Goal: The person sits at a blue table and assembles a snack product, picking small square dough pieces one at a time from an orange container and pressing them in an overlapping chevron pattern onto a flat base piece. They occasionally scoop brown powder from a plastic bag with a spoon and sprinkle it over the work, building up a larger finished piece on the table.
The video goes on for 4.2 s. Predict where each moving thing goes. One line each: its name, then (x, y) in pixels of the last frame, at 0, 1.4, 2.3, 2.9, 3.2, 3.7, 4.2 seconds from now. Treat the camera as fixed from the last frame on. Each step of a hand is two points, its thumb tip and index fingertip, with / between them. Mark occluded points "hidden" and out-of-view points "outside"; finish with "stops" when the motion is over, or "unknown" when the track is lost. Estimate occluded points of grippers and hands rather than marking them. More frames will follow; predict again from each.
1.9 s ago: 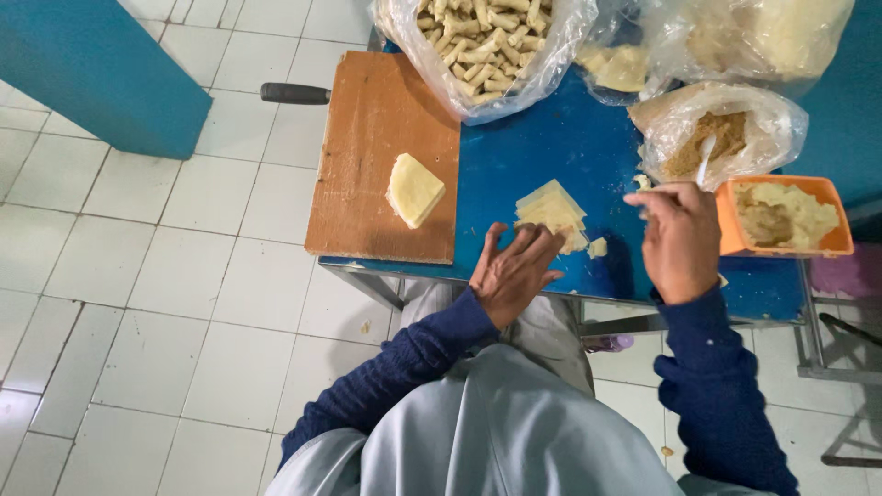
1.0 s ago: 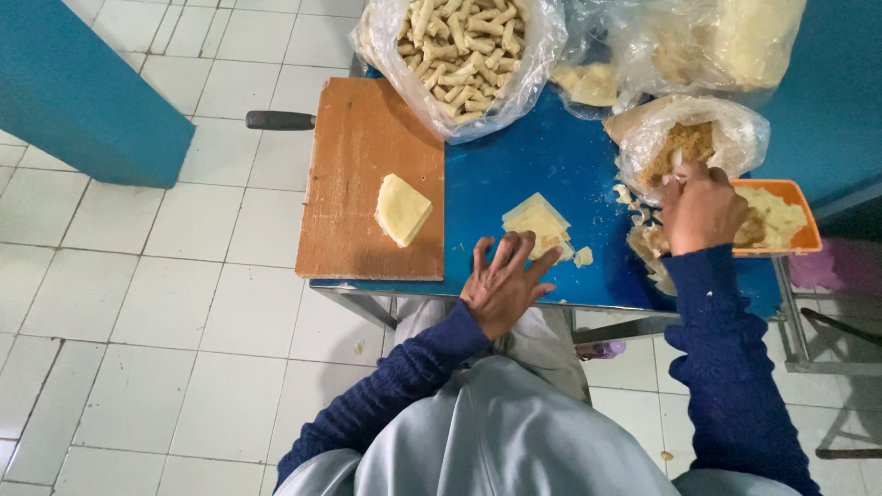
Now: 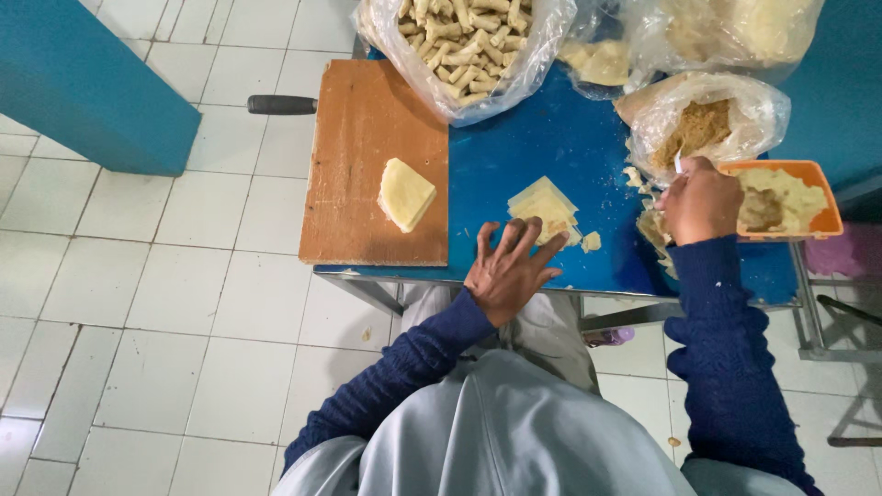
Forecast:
small white plastic spoon: (678, 161) (564, 228) (733, 128) (687, 135) stops
left hand: (556, 273)/(563, 235) (519, 231)/(506, 221) (516, 230)/(514, 211) (523, 233)/(522, 227) (530, 225)/(527, 225) (542, 255)/(540, 227) (535, 220)/(538, 219)
right hand: (680, 170)/(677, 163) (602, 249)/(583, 225) (735, 167)/(741, 146) (578, 238)/(588, 234) (575, 236)/(581, 234) (565, 246)/(557, 232) (562, 220)/(565, 216)

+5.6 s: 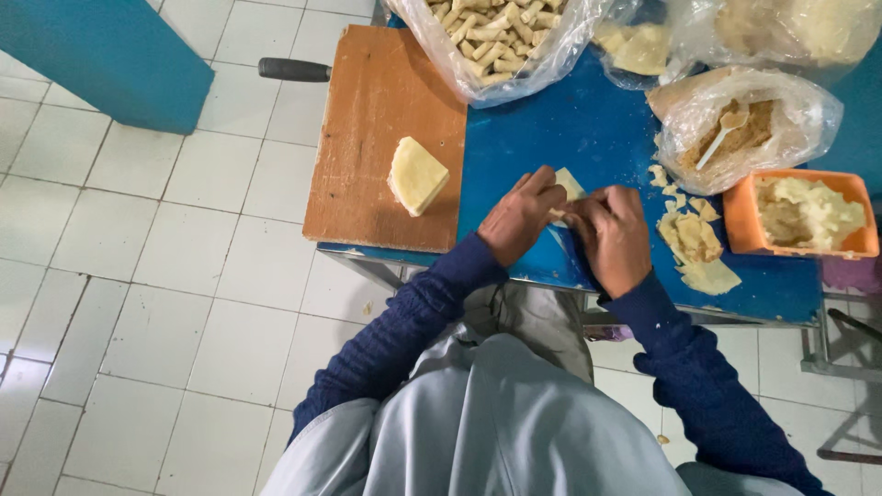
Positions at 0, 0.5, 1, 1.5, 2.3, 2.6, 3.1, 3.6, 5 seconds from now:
small white plastic spoon: (721, 136) (721, 136) (721, 136) (721, 136) (721, 136) (721, 136) (721, 136) hidden (718, 172)
thin dough wrapper: (564, 211) (562, 201) (563, 189) (597, 174) hidden hidden hidden hidden hidden
thin dough wrapper: hidden hidden hidden (565, 200) (565, 200) (565, 200) (589, 196) (556, 227) (556, 228)
left hand: (556, 220)/(559, 207) (547, 230)/(554, 208) (548, 239)/(557, 219) (543, 240)/(558, 215) (543, 197)/(529, 175) (542, 195)/(534, 182) (585, 192)/(581, 186) (544, 224)/(539, 201) (528, 239)/(522, 214)
right hand: (569, 218)/(573, 209) (586, 213)/(572, 185) (579, 204)/(568, 185) (614, 171)/(601, 163) (743, 152)/(737, 159) (691, 134)/(723, 114) (717, 123)/(730, 136) (712, 120)/(750, 93) (724, 191)/(726, 191)

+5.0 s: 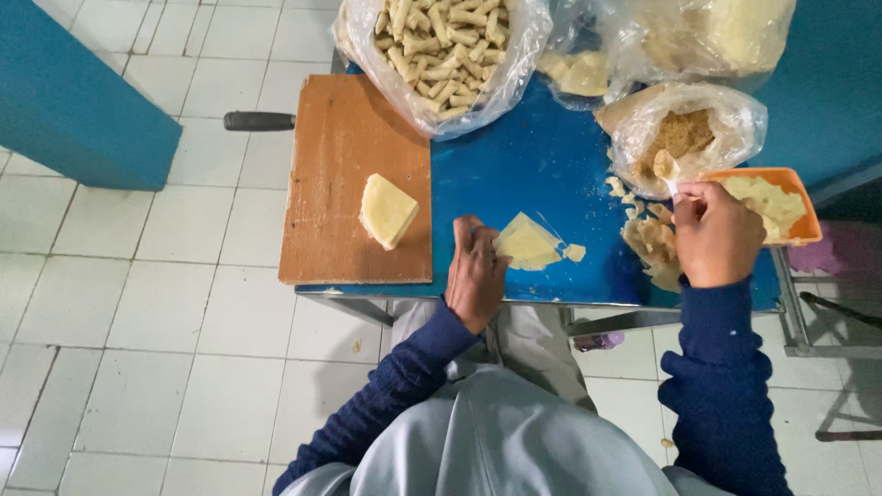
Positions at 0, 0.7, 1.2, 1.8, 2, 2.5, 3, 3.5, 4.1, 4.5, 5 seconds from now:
small white plastic spoon: (670, 178) (547, 248) (542, 254) (627, 197) (697, 141) (664, 144) stops
left hand: (504, 259)/(495, 236) (507, 255)/(501, 246) (510, 252)/(505, 247) (512, 252)/(515, 235) (524, 256)/(517, 237) (520, 265)/(519, 237) (523, 269)/(520, 241) (528, 275)/(523, 245) (523, 245)/(521, 239) (526, 249)/(520, 240) (516, 235)/(516, 237)
right hand: (680, 194)/(682, 194) (581, 263)/(572, 249) (589, 280)/(569, 262) (657, 224)/(654, 211) (715, 170)/(716, 159) (564, 257)/(570, 245) (561, 257)/(553, 247) (548, 253)/(543, 245) (538, 250)/(534, 240) (538, 246)/(538, 240) (536, 243)/(537, 237)

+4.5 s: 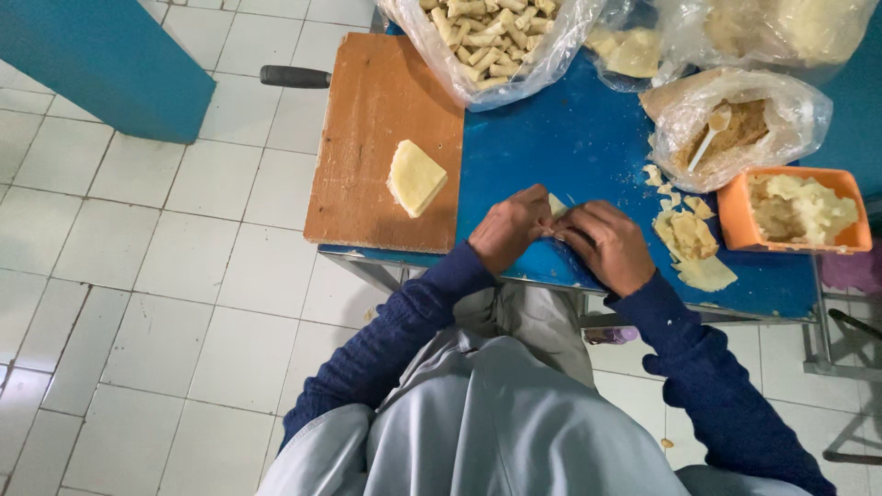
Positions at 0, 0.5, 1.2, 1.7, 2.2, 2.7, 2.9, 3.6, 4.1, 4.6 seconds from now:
thin dough wrapper: (554, 222) (554, 218) (553, 221) (548, 208) (552, 206) (580, 194) hidden hidden hidden hidden
left hand: (549, 233)/(545, 223) (541, 218)/(541, 220) (548, 225)/(545, 219) (536, 254)/(544, 228) (535, 255)/(547, 230) (532, 252)/(548, 229) (537, 252)/(548, 234) (541, 224)/(534, 216) (561, 219)/(549, 216) (526, 232)/(521, 219)
right hand: (562, 231)/(563, 224) (561, 228)/(562, 221) (559, 229)/(563, 220) (574, 220)/(557, 189) (557, 210)/(553, 199) (596, 183)/(579, 175) (678, 89)/(658, 46) (696, 127)/(732, 113) (682, 125)/(756, 77) (703, 123)/(736, 110)

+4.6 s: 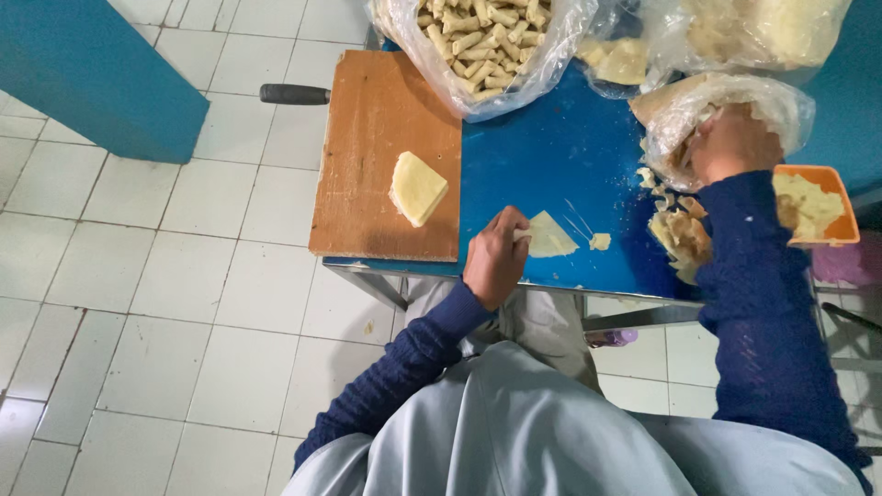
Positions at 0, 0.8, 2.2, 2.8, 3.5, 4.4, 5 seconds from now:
small white plastic spoon: hidden (689, 161) (565, 237) (565, 250) (693, 161) stops
left hand: (525, 237)/(520, 226) (523, 238)/(522, 224) (516, 243)/(513, 217) (519, 240)/(521, 214) (528, 249)/(533, 230) (537, 262)/(537, 235) (534, 251)/(532, 238)
right hand: (691, 126)/(721, 113) (698, 177)/(694, 164) (599, 258)/(581, 235) (611, 268)/(575, 248) (639, 224)/(635, 211) (566, 257)/(554, 234) (551, 230)/(556, 230)

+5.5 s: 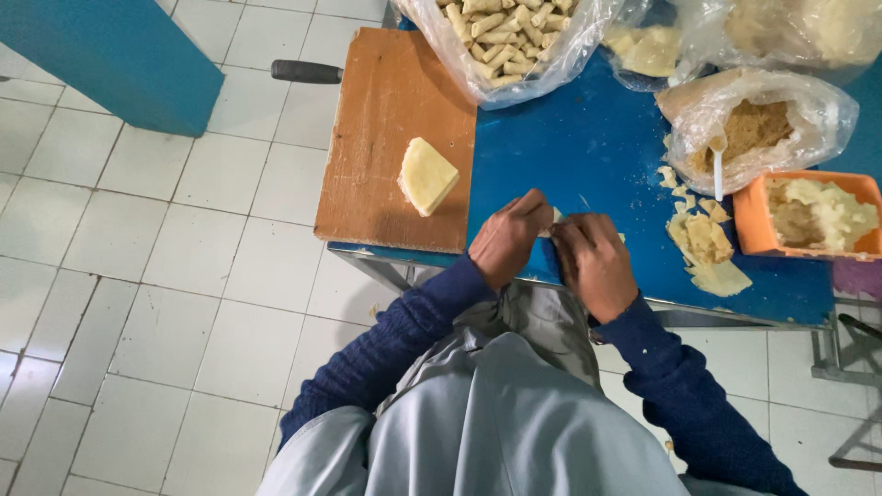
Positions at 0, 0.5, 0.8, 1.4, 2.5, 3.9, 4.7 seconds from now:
stack of pale yellow dough wrappers: (427, 175) (427, 175) (427, 175) (427, 175) (433, 173) (549, 201) (533, 202)
thin dough wrapper: hidden hidden hidden hidden hidden (557, 193) (571, 156)
left hand: (540, 228)/(545, 223) (546, 224)/(544, 219) (541, 214)/(541, 213) (541, 219)/(544, 214) (437, 169)/(413, 149) (530, 199)/(542, 194) (514, 195)/(517, 195)
right hand: (560, 241)/(556, 231) (554, 226)/(561, 220) (559, 226)/(561, 216) (574, 237)/(566, 218) (602, 99)/(591, 66) (557, 207)/(567, 199) (580, 167)/(578, 155)

